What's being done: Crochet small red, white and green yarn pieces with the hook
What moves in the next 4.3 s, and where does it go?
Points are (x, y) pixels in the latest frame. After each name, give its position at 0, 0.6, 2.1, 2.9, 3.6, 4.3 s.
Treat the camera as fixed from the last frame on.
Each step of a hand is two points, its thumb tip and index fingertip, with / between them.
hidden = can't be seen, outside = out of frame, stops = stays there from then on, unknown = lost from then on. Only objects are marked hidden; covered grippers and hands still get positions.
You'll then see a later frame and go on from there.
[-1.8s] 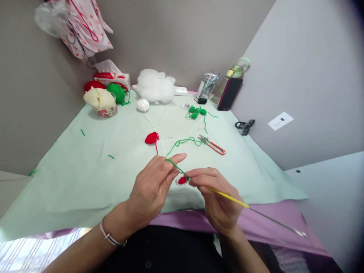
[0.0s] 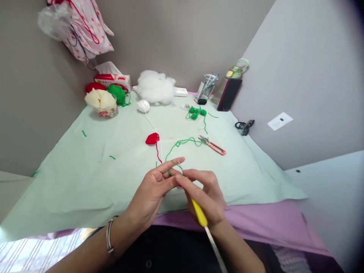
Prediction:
yellow-handled crochet hook: (200, 214) (218, 169) (225, 185) (219, 178) (224, 171) (199, 217)
small red, white and green crochet piece: hidden (182, 181) (184, 183) (187, 183) (189, 189) (185, 180)
left hand: (185, 172)/(184, 158) (184, 178)/(184, 161) (186, 177)/(184, 159) (190, 181)/(183, 154) (187, 176)/(189, 164) (188, 177)/(188, 160)
right hand: (186, 184)/(175, 180) (201, 169)/(193, 169) (201, 176)/(193, 177) (197, 178)/(190, 178) (207, 175)/(199, 178) (186, 187)/(177, 183)

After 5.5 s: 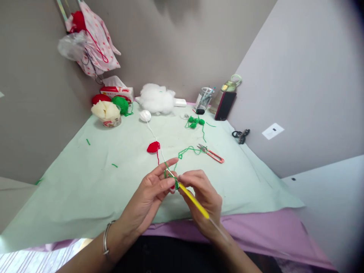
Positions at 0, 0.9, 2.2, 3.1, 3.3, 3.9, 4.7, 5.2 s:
yellow-handled crochet hook: (195, 201) (169, 210) (159, 195) (164, 195) (164, 195) (164, 200) (162, 201) (158, 194)
small red, white and green crochet piece: (175, 184) (175, 192) (167, 180) (171, 182) (170, 182) (170, 181) (166, 181) (165, 178)
orange thread snips: (212, 154) (212, 154) (206, 151) (187, 181) (186, 181) (186, 180) (186, 179) (228, 164)
green yarn strand: (180, 155) (184, 160) (183, 165) (188, 160) (187, 160) (189, 160) (192, 159) (190, 169)
left hand: (177, 176)/(177, 159) (180, 191)/(183, 169) (171, 174)/(166, 170) (179, 177)/(173, 170) (179, 177)/(173, 171) (178, 178)/(173, 172) (170, 177)/(167, 175) (169, 172)/(163, 174)
right hand: (182, 187)/(179, 177) (173, 185)/(176, 192) (214, 156)/(209, 154) (186, 184)/(176, 181) (184, 183)/(176, 187) (184, 182)/(176, 188) (170, 193)/(180, 197) (203, 165)/(200, 173)

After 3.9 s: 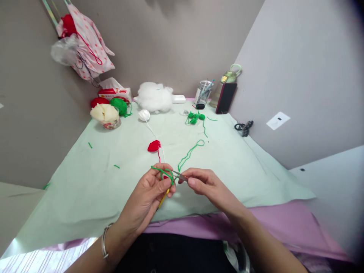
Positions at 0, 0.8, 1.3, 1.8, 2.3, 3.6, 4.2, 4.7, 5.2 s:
yellow-handled crochet hook: (163, 199) (160, 199) (158, 193) (159, 196) (160, 196) (205, 177) (221, 168) (217, 183) (206, 185)
small red, white and green crochet piece: (169, 179) (164, 180) (164, 176) (164, 180) (166, 181) (181, 177) (199, 175) (190, 187) (182, 174)
orange thread snips: (183, 177) (183, 177) (227, 159) (179, 184) (177, 180) (202, 150) stops
green yarn strand: (187, 157) (189, 156) (189, 165) (190, 163) (189, 163) (187, 158) (170, 151) (172, 170) (170, 152)
left hand: (177, 176)/(172, 170) (167, 175)/(166, 173) (168, 170)/(163, 172) (167, 173)/(161, 173) (170, 175)/(165, 176) (185, 177)/(182, 168) (127, 139)/(137, 133) (150, 155)/(175, 185) (186, 170)/(185, 156)
right hand: (184, 179)/(177, 185) (171, 191)/(182, 194) (203, 161)/(200, 169) (181, 183)/(170, 195) (176, 179)/(174, 196) (184, 174)/(189, 175) (200, 169)/(210, 171) (192, 181)/(197, 176) (185, 175)/(187, 173)

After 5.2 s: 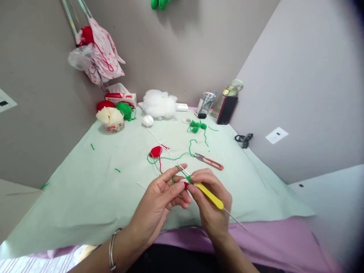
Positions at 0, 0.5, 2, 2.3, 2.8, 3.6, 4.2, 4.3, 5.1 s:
yellow-handled crochet hook: (209, 196) (213, 184) (233, 200) (197, 229) (221, 205) (227, 183) (221, 184) (222, 182) (204, 223)
small red, white and green crochet piece: (186, 183) (187, 183) (182, 187) (184, 187) (187, 188) (185, 191) (189, 188) (189, 189) hidden
left hand: (190, 179)/(189, 165) (188, 177)/(184, 161) (186, 181)/(180, 159) (189, 185)/(181, 161) (192, 183)/(186, 162) (190, 184)/(191, 168) (190, 183)/(188, 171) (191, 184)/(189, 172) (186, 182)/(184, 167)
right hand: (188, 184)/(191, 182) (197, 179)/(199, 177) (203, 191)/(193, 191) (187, 196)/(175, 191) (192, 190)/(184, 183) (211, 179)/(203, 180) (202, 180)/(196, 179) (203, 177)/(197, 178) (188, 192)/(179, 188)

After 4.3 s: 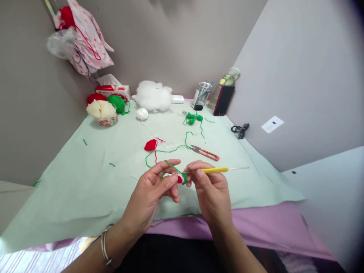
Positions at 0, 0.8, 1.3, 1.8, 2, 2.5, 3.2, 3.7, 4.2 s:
yellow-handled crochet hook: (214, 170) (195, 211) (193, 206) (212, 166) (216, 168) (223, 179) (211, 176) (214, 171) (202, 206)
small red, white and green crochet piece: (181, 179) hidden hidden (180, 179) (177, 179) (175, 175) (179, 177) (182, 178) (176, 177)
left hand: (183, 173)/(182, 162) (179, 172)/(177, 158) (179, 170)/(181, 160) (182, 173)/(182, 161) (178, 171)/(179, 159) (176, 170)/(178, 157) (181, 172)/(182, 163) (183, 174)/(180, 157) (182, 175)/(174, 156)
right hand: (195, 167)/(190, 167) (181, 182)/(171, 178) (182, 180)/(172, 177) (197, 165)/(189, 169) (199, 169)/(189, 171) (198, 173)/(188, 172) (191, 170)/(184, 170) (195, 168)/(188, 168) (184, 186)/(173, 180)

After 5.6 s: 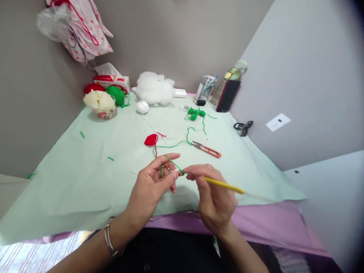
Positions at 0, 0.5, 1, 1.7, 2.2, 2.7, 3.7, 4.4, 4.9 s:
yellow-handled crochet hook: (224, 185) (221, 172) (218, 175) (195, 162) (185, 154) (180, 150) (201, 159) (198, 156) (213, 165)
small red, white and green crochet piece: (180, 173) (179, 173) (182, 174) (172, 168) (164, 158) (158, 156) (170, 164) stops
green yarn strand: (168, 146) (167, 147) (167, 146) (169, 144) (167, 136) (164, 136) (164, 141) stops
left hand: (183, 170)/(181, 156) (181, 166)/(182, 155) (187, 171)/(186, 157) (176, 160)/(171, 167) (167, 147)/(163, 158) (161, 145)/(159, 154) (174, 159)/(175, 150) (172, 159)/(170, 148) (170, 157)/(171, 149)
right hand: (196, 177)/(185, 172) (202, 166)/(192, 168) (193, 170)/(184, 170) (188, 157)/(185, 148) unknown

